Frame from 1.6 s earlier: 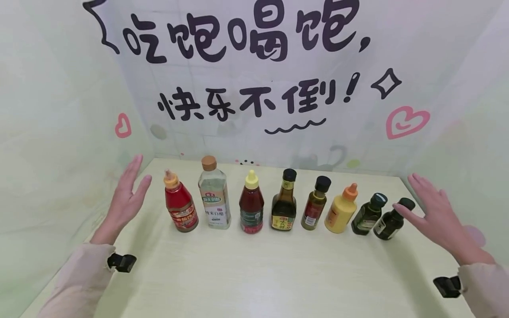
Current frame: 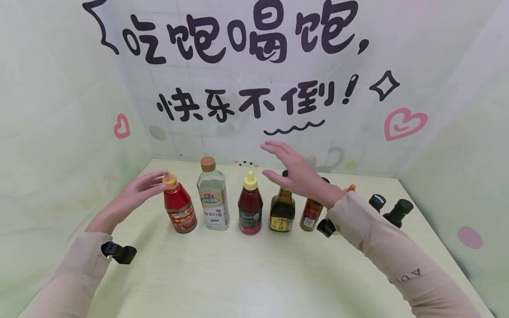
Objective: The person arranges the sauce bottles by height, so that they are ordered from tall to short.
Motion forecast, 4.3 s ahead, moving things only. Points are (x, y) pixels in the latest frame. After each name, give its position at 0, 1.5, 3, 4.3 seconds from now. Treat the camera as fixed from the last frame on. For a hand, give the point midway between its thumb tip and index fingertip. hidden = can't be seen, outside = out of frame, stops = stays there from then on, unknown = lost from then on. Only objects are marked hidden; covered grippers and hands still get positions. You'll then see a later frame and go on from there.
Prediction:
clear vinegar bottle with brown cap: (213, 197) (213, 197) (212, 197) (206, 169)
left hand: (164, 180) (178, 185) stops
right hand: (263, 159) (203, 163) (202, 166) (196, 137)

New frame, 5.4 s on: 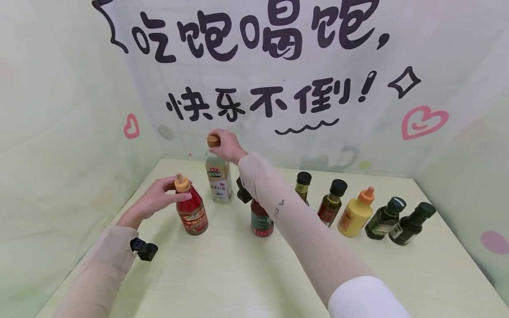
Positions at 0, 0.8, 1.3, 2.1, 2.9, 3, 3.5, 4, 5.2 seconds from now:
right hand: (209, 142) (209, 143) (212, 137) (218, 129) (253, 152) (259, 152) (291, 165) (297, 176) (300, 181)

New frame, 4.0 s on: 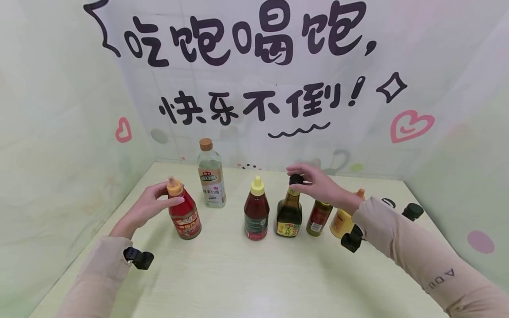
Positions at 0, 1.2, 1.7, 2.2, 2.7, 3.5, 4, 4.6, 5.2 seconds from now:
red ketchup bottle with orange cap: (184, 211) (185, 212) (196, 205) (215, 200) (231, 192) (241, 184) (246, 182) stops
left hand: (181, 192) (182, 193) (195, 186) (220, 180) (237, 173) (247, 164) stops

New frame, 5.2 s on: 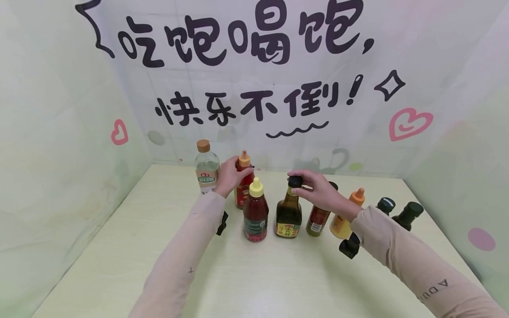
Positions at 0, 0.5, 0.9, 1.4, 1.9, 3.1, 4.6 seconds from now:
left hand: (249, 164) (248, 164) (248, 163) (248, 163) (243, 160) (246, 176) (265, 190)

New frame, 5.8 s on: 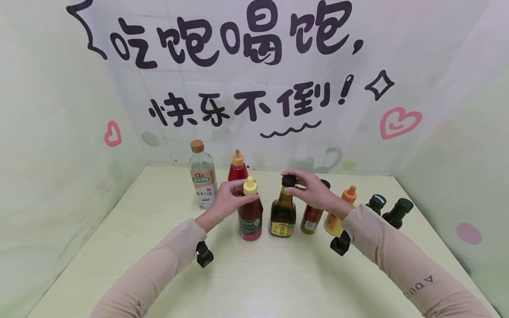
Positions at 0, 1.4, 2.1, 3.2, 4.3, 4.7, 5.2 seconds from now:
dark red sauce bottle with yellow cap: (251, 212) (260, 189) (266, 186) stops
dark soy sauce bottle with yellow label: (283, 210) (283, 210) (283, 210) (283, 210) (283, 209) (283, 201) (285, 191)
left hand: (256, 189) (268, 166) (274, 163) stops
right hand: (285, 184) (284, 183) (284, 183) (284, 184) (283, 182) (285, 173) (287, 163)

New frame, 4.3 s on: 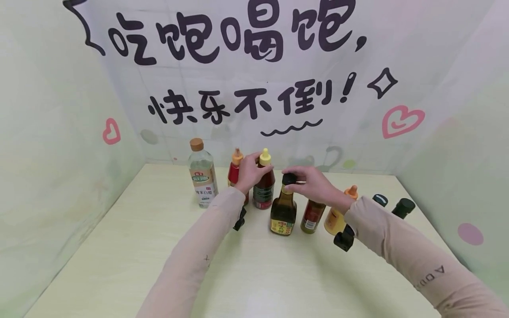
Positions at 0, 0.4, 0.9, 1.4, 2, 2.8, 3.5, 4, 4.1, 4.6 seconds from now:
dark soy sauce bottle with yellow label: (284, 208) (284, 200) (286, 191) (288, 187) (289, 184) stops
left hand: (272, 160) (272, 160) (272, 160) (272, 160) (271, 160) (271, 162) (268, 162) (273, 167) (279, 170) (311, 190)
right hand: (284, 181) (286, 172) (288, 162) (290, 159) (292, 157) (293, 156) (297, 153) (317, 151) (322, 153) (339, 167)

